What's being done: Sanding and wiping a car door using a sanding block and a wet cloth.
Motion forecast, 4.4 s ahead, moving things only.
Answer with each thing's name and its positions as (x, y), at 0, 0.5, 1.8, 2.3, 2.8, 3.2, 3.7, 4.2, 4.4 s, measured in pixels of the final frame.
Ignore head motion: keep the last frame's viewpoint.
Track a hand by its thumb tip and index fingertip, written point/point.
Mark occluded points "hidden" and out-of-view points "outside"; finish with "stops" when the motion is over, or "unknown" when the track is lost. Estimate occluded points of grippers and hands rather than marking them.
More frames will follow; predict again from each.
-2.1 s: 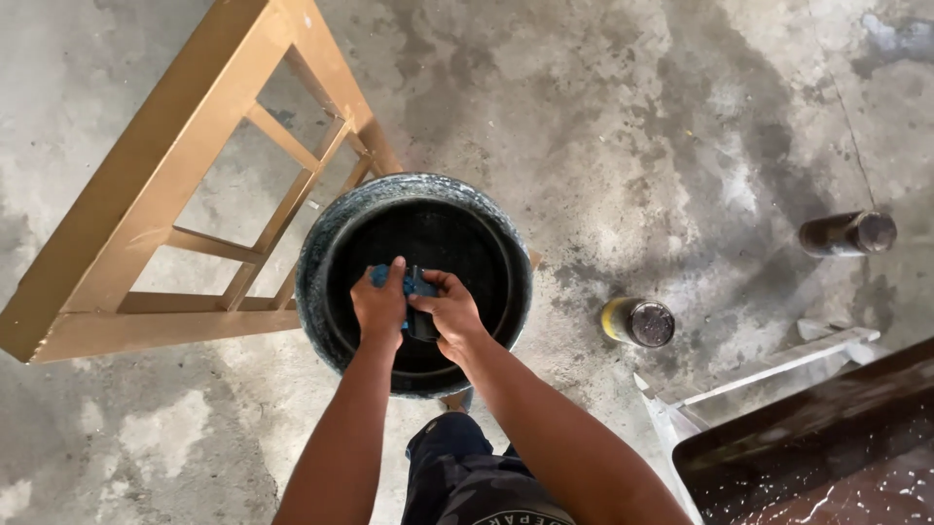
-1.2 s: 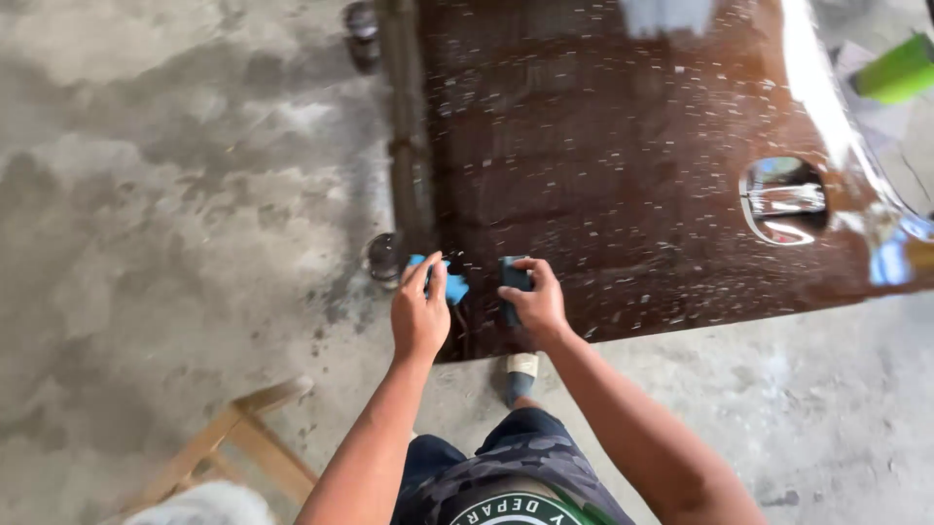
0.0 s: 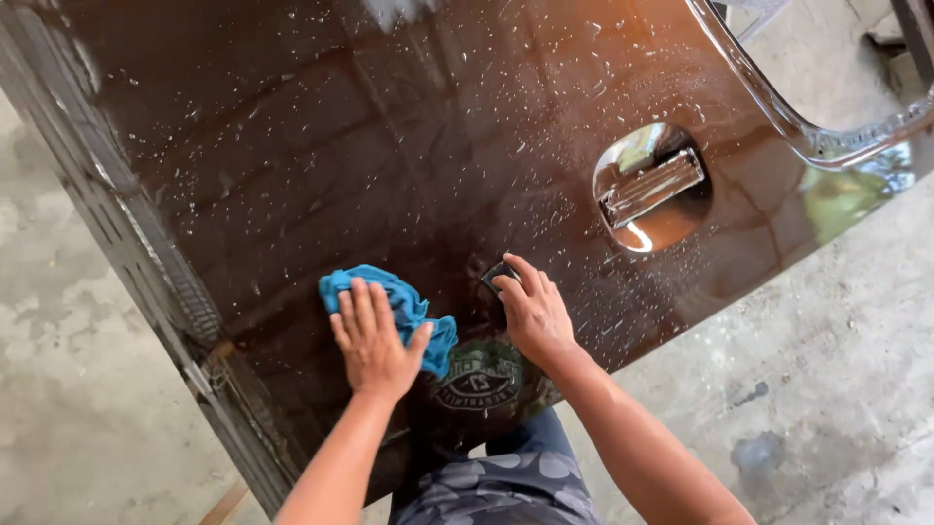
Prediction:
blue cloth: (387, 312) (454, 125) (323, 317) (332, 284) (364, 231) (366, 226) (373, 189) (431, 64) (531, 110)
dark sanding block: (501, 280) (497, 288) (442, 239) (512, 113) (504, 113) (510, 85) (476, 149) (526, 177) (632, 92)
left hand: (427, 321)/(369, 280) (501, 154)/(472, 101) (365, 303)/(310, 288) (376, 277)/(322, 257) (406, 228)/(360, 201) (406, 223)/(366, 194) (410, 191)/(376, 156) (478, 74)/(444, 31) (566, 157)/(556, 96)
right hand: (502, 298)/(498, 281) (510, 315)/(499, 293) (473, 241)/(452, 232) (501, 150)/(496, 133) (499, 153)/(489, 131) (499, 128)/(487, 111) (502, 186)/(488, 168) (565, 185)/(551, 171) (624, 116)/(627, 91)

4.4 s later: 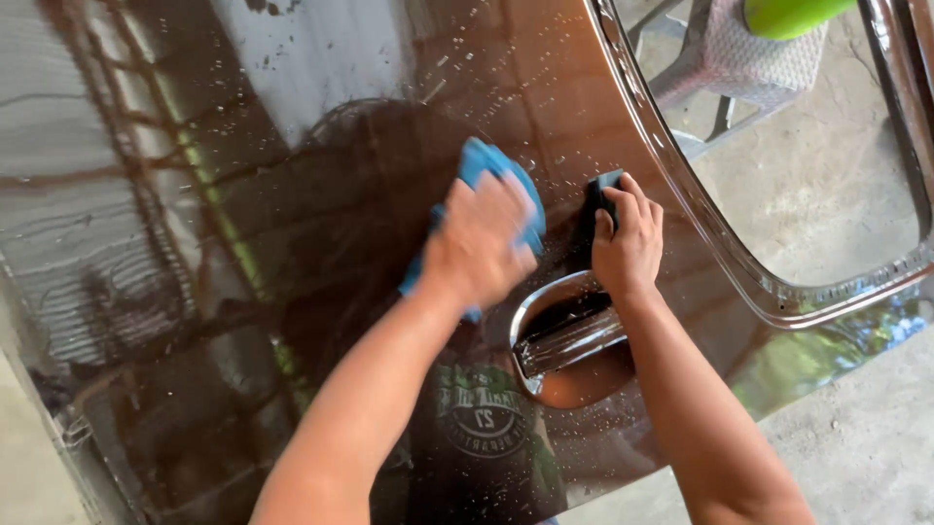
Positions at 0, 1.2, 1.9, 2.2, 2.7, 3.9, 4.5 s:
blue cloth: (487, 213) (280, 413) (298, 427) (300, 432) (310, 439) (375, 425) (443, 416)
dark sanding block: (606, 197) (391, 371) (471, 387) (470, 412) (477, 424) (678, 336) (686, 353)
left hand: (522, 266)/(516, 199) (318, 419)/(280, 391) (332, 444)/(300, 412) (336, 449)/(301, 417) (359, 439)/(314, 417) (415, 432)/(372, 413) (481, 440)/(448, 406)
right hand: (595, 220)/(600, 196) (426, 399)/(404, 381) (459, 421)/(452, 404) (483, 443)/(473, 430) (498, 451)/(486, 436) (656, 364)/(657, 348) (658, 385)/(664, 366)

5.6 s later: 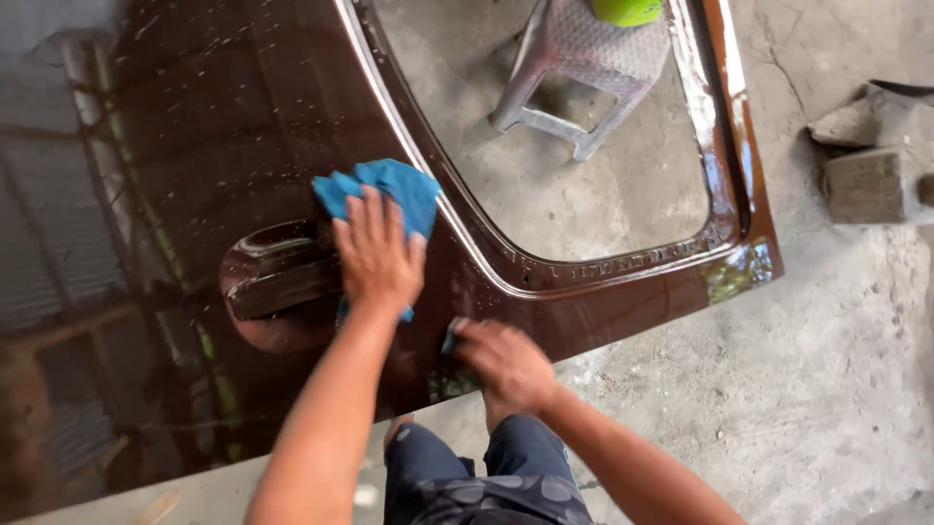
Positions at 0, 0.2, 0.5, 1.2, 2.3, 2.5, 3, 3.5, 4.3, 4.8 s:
blue cloth: (381, 210) (451, 312) (423, 213) (138, 226) (138, 225) (156, 210) (150, 205) (121, 167) (153, 196) (118, 232)
dark sanding block: (458, 338) (512, 307) (483, 315) (208, 237) (343, 99) (220, 193) (181, 161) (297, 151) (371, 159) (330, 72)
left hand: (427, 244)/(402, 204) (475, 336)/(463, 296) (450, 236)/(429, 197) (179, 236)/(127, 216) (188, 226)/(134, 205) (202, 213)/(150, 189) (201, 212)/(154, 188) (184, 165)/(123, 140) (211, 215)/(165, 186) (171, 242)/(118, 224)
right hand: (488, 359)/(473, 338) (517, 335)/(508, 312) (491, 343)/(484, 321) (243, 251)/(225, 237) (328, 138)/(317, 115) (264, 193)/(242, 181) (233, 155)/(206, 140) (314, 179)/(300, 157) (382, 181)/(376, 160) (308, 115)/(297, 95)

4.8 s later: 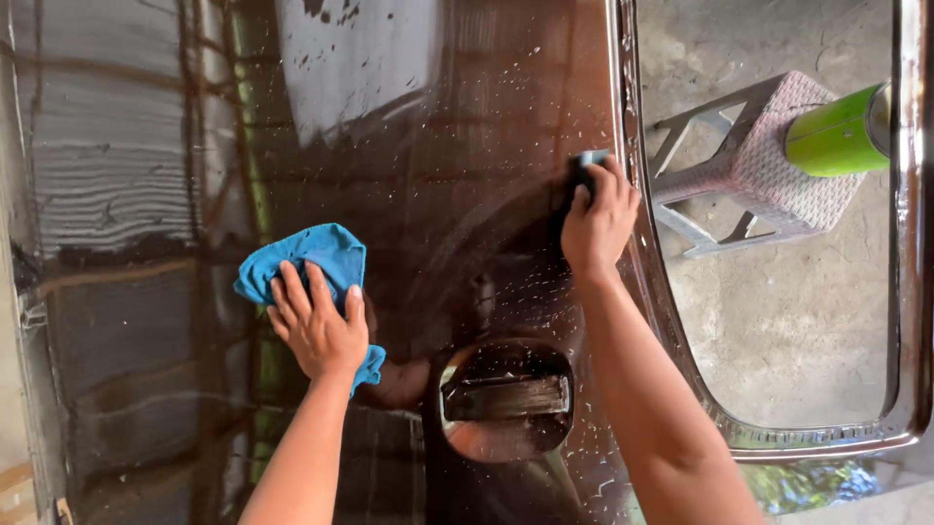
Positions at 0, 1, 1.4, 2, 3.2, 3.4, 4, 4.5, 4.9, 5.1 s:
blue cloth: (309, 277) (307, 289) (309, 289) (309, 290) (458, 172) (552, 210) (606, 411) (530, 407) (645, 413) (766, 415)
dark sanding block: (587, 174) (449, 160) (370, 175) (507, 185) (601, 358) (612, 377) (722, 437) (748, 431) (782, 442) (892, 412)
left hand: (355, 295)/(309, 267) (363, 298)/(315, 270) (363, 299)/(317, 270) (363, 301)/(318, 267) (513, 201)/(482, 156) (592, 256)/(579, 209) (615, 469)/(621, 418) (561, 447)/(552, 403) (680, 455)/(673, 408) (790, 469)/(794, 421)
right hand: (546, 208)/(542, 187) (452, 197)/(441, 174) (408, 187)/(391, 169) (515, 224)/(507, 204) (603, 390)/(602, 367) (615, 409)/(614, 386) (702, 452)/(716, 435) (732, 454)/(741, 436) (778, 469)/(785, 452) (876, 425)/(900, 410)

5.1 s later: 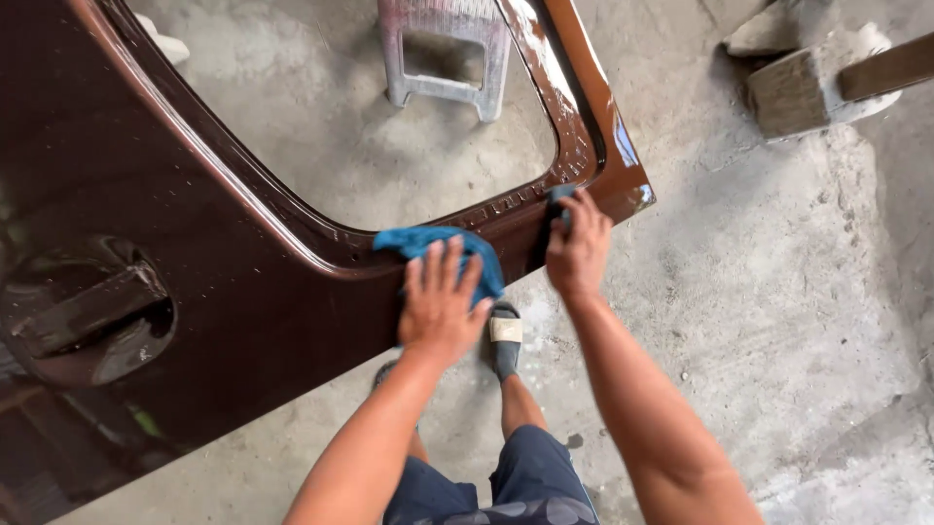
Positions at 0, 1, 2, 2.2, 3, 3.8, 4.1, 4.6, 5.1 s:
blue cloth: (444, 261) (243, 339) (228, 346) (224, 342) (307, 306) (369, 288) (376, 301) (538, 223) (376, 321)
dark sanding block: (560, 206) (316, 358) (316, 347) (444, 250) (407, 320) (558, 232) (528, 239) (596, 221) (582, 228)
left hand: (488, 301)/(474, 255) (280, 362)/(245, 332) (282, 361)/(241, 331) (285, 360)/(244, 330) (362, 341)/(332, 302) (416, 323)/(393, 282) (423, 339)/(405, 294) (566, 273)/(575, 229) (386, 366)/(373, 319)
right hand: (557, 224)/(563, 200) (361, 364)/(338, 349) (364, 364)/(337, 342) (432, 292)/(414, 273) (452, 326)/(431, 312) (543, 259)/(545, 236) (520, 271)/(518, 248) (588, 236)/(601, 216) (573, 252)/(580, 226)

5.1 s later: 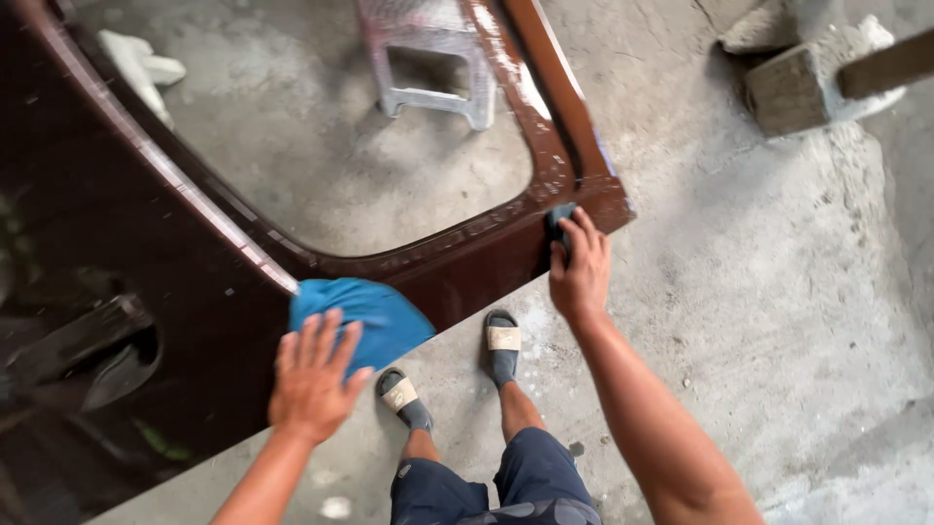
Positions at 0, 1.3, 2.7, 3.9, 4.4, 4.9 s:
blue cloth: (355, 324) (139, 407) (33, 223) (241, 400) outside outside
dark sanding block: (562, 225) (220, 378) (268, 347) (329, 329) (188, 397) (159, 401)
left hand: (366, 369)/(351, 322) (191, 430)/(140, 402) (101, 238)/(47, 194) (238, 454)/(238, 403) (26, 495)/outside (26, 479)/outside
right hand: (554, 250)/(559, 223) (241, 401)/(227, 378) (283, 386)/(259, 361) (335, 353)/(331, 323) (203, 427)/(180, 404) (152, 435)/(136, 416)

